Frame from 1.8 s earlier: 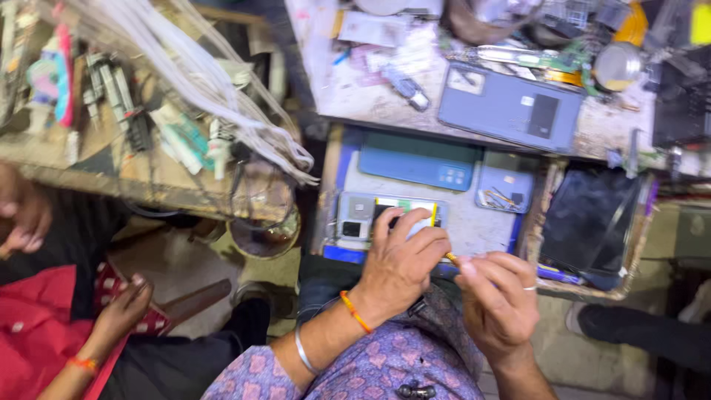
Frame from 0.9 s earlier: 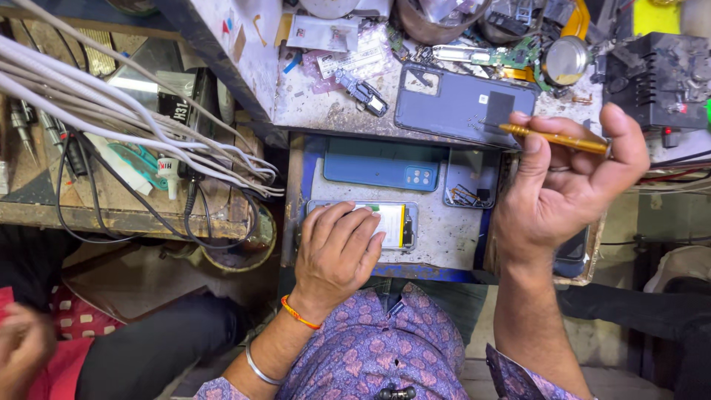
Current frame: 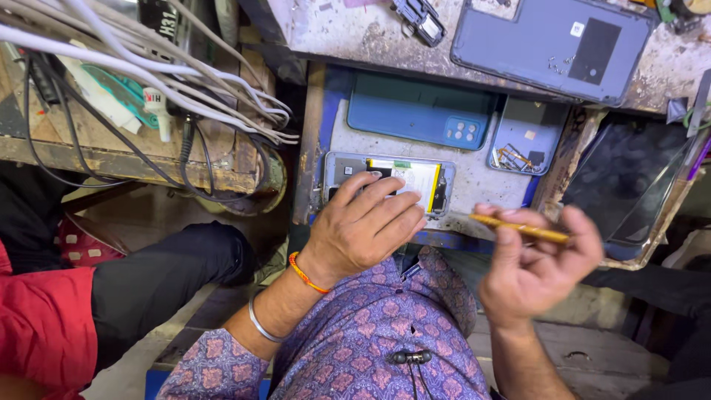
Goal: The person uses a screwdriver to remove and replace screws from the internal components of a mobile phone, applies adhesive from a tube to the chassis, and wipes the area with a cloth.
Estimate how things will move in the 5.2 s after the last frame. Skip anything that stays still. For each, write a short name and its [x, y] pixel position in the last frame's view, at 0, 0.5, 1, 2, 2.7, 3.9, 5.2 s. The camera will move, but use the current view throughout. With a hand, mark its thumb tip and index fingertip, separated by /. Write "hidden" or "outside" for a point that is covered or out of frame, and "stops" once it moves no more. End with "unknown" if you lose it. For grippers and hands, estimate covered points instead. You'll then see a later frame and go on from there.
gold precision screwdriver: [515, 228] [497, 236] [495, 233] [452, 235] [444, 230] [450, 232] [512, 236]
opened phone with exposed battery: [389, 183] [389, 181] [392, 182] [387, 184] [387, 184] [388, 183] [417, 231]
left hand: [418, 223]/[418, 210] [421, 236]/[422, 220] [422, 234]/[424, 218] [416, 234]/[422, 218] [416, 234]/[417, 222] [415, 233]/[416, 220] [412, 240]/[426, 229]
right hand: [512, 224]/[570, 217] [489, 236]/[539, 226] [486, 233]/[535, 223] [433, 256]/[450, 242] [461, 243]/[466, 240] [451, 231]/[468, 246] [499, 231]/[527, 234]

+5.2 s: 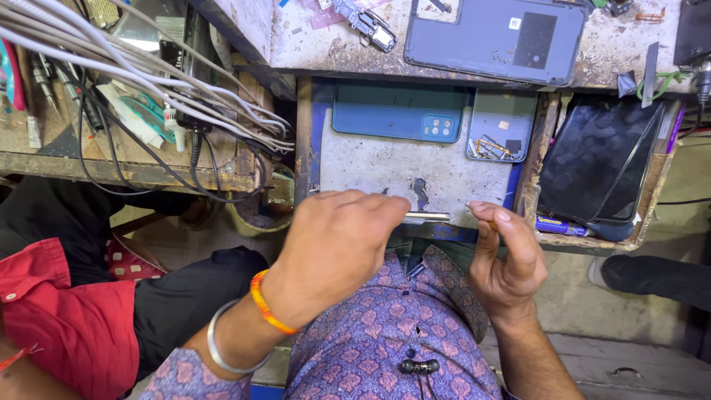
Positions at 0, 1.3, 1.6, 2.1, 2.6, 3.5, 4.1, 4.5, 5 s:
gold precision screwdriver: [489, 220] [573, 205] [667, 81] [603, 27] [588, 101] [476, 163] [456, 172] [413, 161] hidden
opened phone with exposed battery: [389, 216] [392, 177] [387, 175] [391, 172] [392, 173] [389, 180] [387, 184] [378, 186] [388, 182]
left hand: [387, 225]/[399, 214] [379, 238]/[382, 220] [389, 179]/[392, 162] [391, 171]/[390, 151] [391, 170]/[391, 148] [412, 190]/[404, 147] [412, 186]/[403, 138] [393, 184]/[398, 154] [387, 210]/[395, 160]
right hand: [480, 219]/[498, 215] [577, 204]/[619, 208] [655, 87]/outside [577, 55]/[659, 9] [565, 111]/[651, 89] [466, 169]/[510, 146] [449, 173]/[488, 150] [445, 190]/[429, 166] [459, 172]/[441, 151]

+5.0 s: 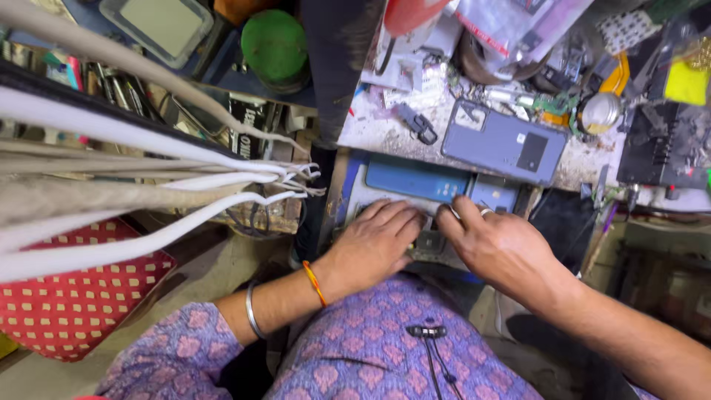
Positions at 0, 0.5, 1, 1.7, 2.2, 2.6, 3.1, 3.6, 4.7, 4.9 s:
gold precision screwdriver: hidden hidden hidden hidden [563, 205] [591, 170] [600, 173] [591, 180] [480, 244] [466, 237]
right hand: [468, 237]/[455, 219] [455, 239]/[463, 230] [450, 239]/[450, 229] [447, 245]/[442, 225] [516, 211]/[530, 202] [580, 168]/[630, 164] [585, 168]/[637, 164] [585, 178]/[635, 173] [473, 243]/[506, 239] [459, 239]/[490, 231]

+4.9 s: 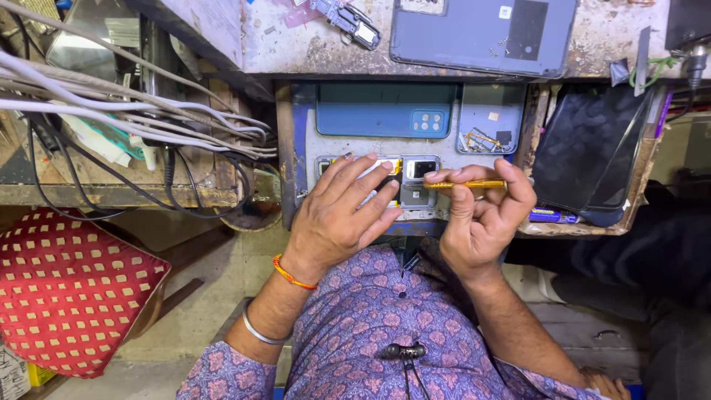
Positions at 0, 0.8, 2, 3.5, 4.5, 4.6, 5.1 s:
gold precision screwdriver: [463, 184] [457, 182] hidden [631, 42] [618, 97] [557, 145] [462, 192]
right hand: [456, 188]/[494, 170] [450, 181]/[490, 158] [424, 202]/[421, 186] [567, 78]/outside [550, 114]/[672, 74] [512, 156]/[607, 119] [442, 199]/[489, 161]

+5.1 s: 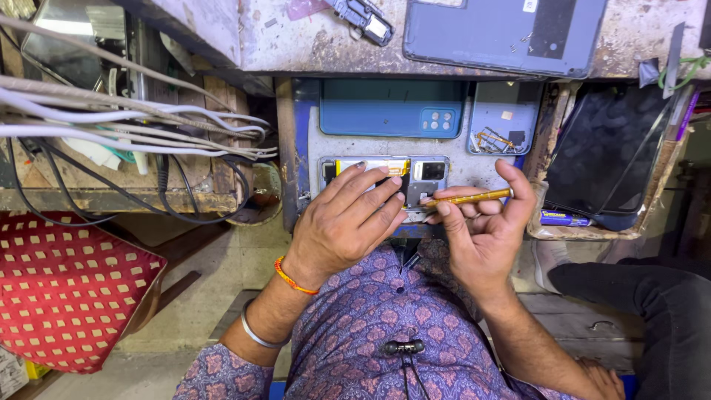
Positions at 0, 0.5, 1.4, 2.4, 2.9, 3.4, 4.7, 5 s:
gold precision screwdriver: [469, 198] [469, 198] hidden [423, 222] hidden hidden [619, 126] [519, 178]
left hand: [400, 216]/[398, 199] [401, 216]/[397, 198] [399, 225]/[405, 208] [399, 230]/[405, 209] [399, 231]/[403, 212] [401, 229]/[400, 218] [399, 223]/[401, 201] [403, 220]/[412, 176]
right hand: [448, 204]/[499, 166] [447, 204]/[498, 168] [414, 225]/[423, 212] [414, 237]/[411, 230] [417, 236]/[419, 231] [400, 229]/[412, 218] [578, 121]/[698, 93] [497, 172]/[566, 152]

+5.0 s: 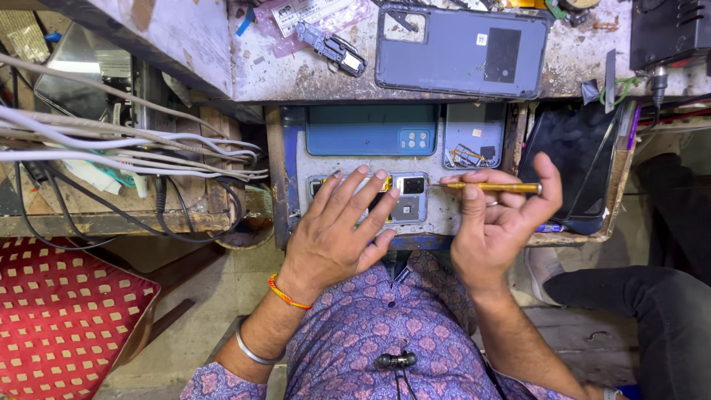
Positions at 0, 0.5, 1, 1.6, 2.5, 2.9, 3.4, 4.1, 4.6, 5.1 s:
gold precision screwdriver: [491, 187] [473, 171] [474, 169] [468, 176] [436, 190] [441, 185] [447, 178] [449, 170] [556, 79] [584, 95]
right hand: [471, 182]/[530, 160] [457, 171]/[510, 146] [457, 169]/[508, 144] [450, 176]/[500, 152] [435, 193]/[439, 165] [429, 183]/[431, 164] [416, 183]/[454, 154] [438, 173]/[470, 137] [516, 78]/[628, 40] [535, 97]/[655, 72]

